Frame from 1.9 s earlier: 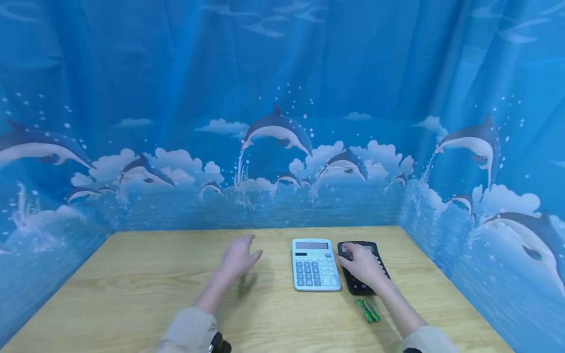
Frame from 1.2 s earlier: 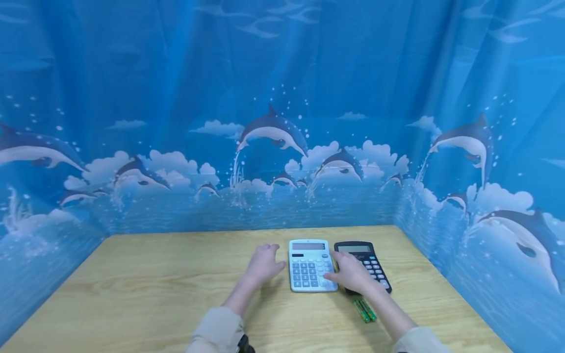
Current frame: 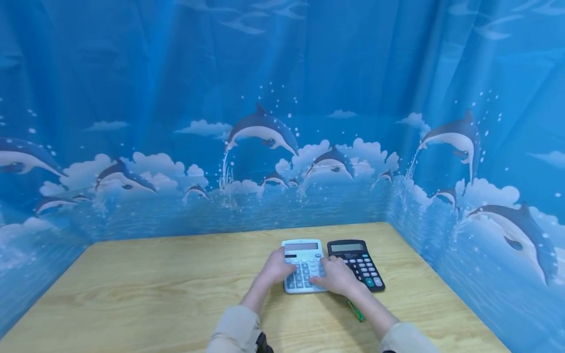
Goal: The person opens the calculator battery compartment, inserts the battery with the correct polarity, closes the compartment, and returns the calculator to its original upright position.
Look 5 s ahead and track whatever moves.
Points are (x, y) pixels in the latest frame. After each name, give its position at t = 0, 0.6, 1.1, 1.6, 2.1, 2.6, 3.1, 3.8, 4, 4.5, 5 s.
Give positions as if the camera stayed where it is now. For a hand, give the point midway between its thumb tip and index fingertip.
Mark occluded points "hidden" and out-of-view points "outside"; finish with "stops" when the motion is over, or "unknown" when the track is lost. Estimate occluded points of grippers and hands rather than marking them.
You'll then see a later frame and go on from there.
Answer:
light blue calculator: (305, 267) (304, 266) (302, 267) (299, 267) (296, 266) (293, 260) (291, 256) (284, 253) (278, 253) (267, 255) (261, 258)
left hand: (290, 258) (290, 267) (287, 264) (281, 261) (279, 265) (276, 263) (272, 258) (263, 254) (256, 254) (245, 258) (239, 261)
right hand: (315, 271) (311, 270) (308, 270) (306, 269) (304, 269) (306, 260) (309, 256) (301, 256) (296, 255) (284, 257) (278, 262)

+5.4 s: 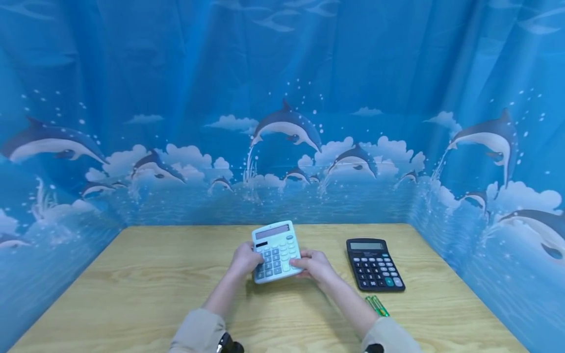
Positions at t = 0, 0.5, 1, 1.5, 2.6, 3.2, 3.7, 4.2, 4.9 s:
light blue calculator: (275, 252) (274, 252) (272, 247) (274, 245) (276, 242) (277, 244) (281, 255) (285, 263) (284, 271)
light blue battery cover: hidden hidden hidden hidden hidden (276, 230) (280, 238) (285, 245) (285, 253)
left hand: (256, 254) (257, 250) (256, 242) (265, 233) (267, 235) (261, 235) (264, 242) (265, 247) (262, 255)
right hand: (290, 260) (288, 257) (286, 252) (284, 252) (281, 257) (277, 261) (297, 243) (298, 247) (298, 255)

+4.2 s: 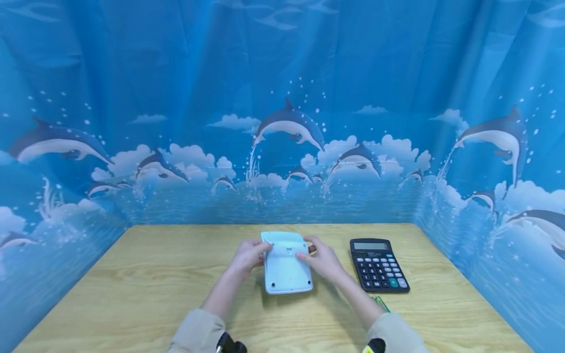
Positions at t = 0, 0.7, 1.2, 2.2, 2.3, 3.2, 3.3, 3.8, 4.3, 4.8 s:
light blue calculator: (287, 263) (286, 271) (284, 277) (280, 283) stops
light blue battery cover: (288, 245) (287, 253) (284, 258) (279, 264) stops
left hand: (268, 247) (265, 255) (260, 261) (259, 269) stops
right hand: (300, 246) (300, 255) (298, 261) (293, 265) (293, 265) (292, 268) (292, 268) (290, 269) (282, 269) (277, 269)

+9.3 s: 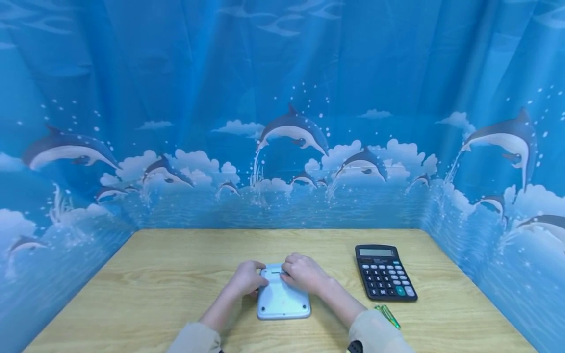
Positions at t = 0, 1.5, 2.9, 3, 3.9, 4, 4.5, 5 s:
light blue battery cover: (277, 270) (277, 268) (297, 254) (301, 254) (320, 261) (320, 262) (322, 267) (322, 266)
right hand: (280, 274) (279, 264) (299, 250) (303, 250) (322, 261) (323, 262) (325, 267) (325, 270)

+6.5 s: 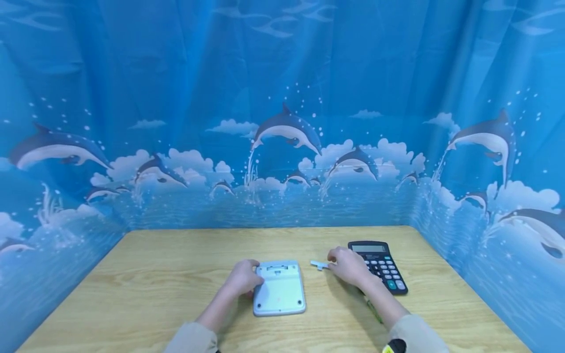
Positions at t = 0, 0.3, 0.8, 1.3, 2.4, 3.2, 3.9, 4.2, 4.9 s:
green battery: hidden (377, 313) (377, 313) (377, 313) (377, 313) hidden hidden (360, 304) (350, 292)
right hand: (328, 263) (330, 265) (341, 270) (349, 279) (365, 299) unknown

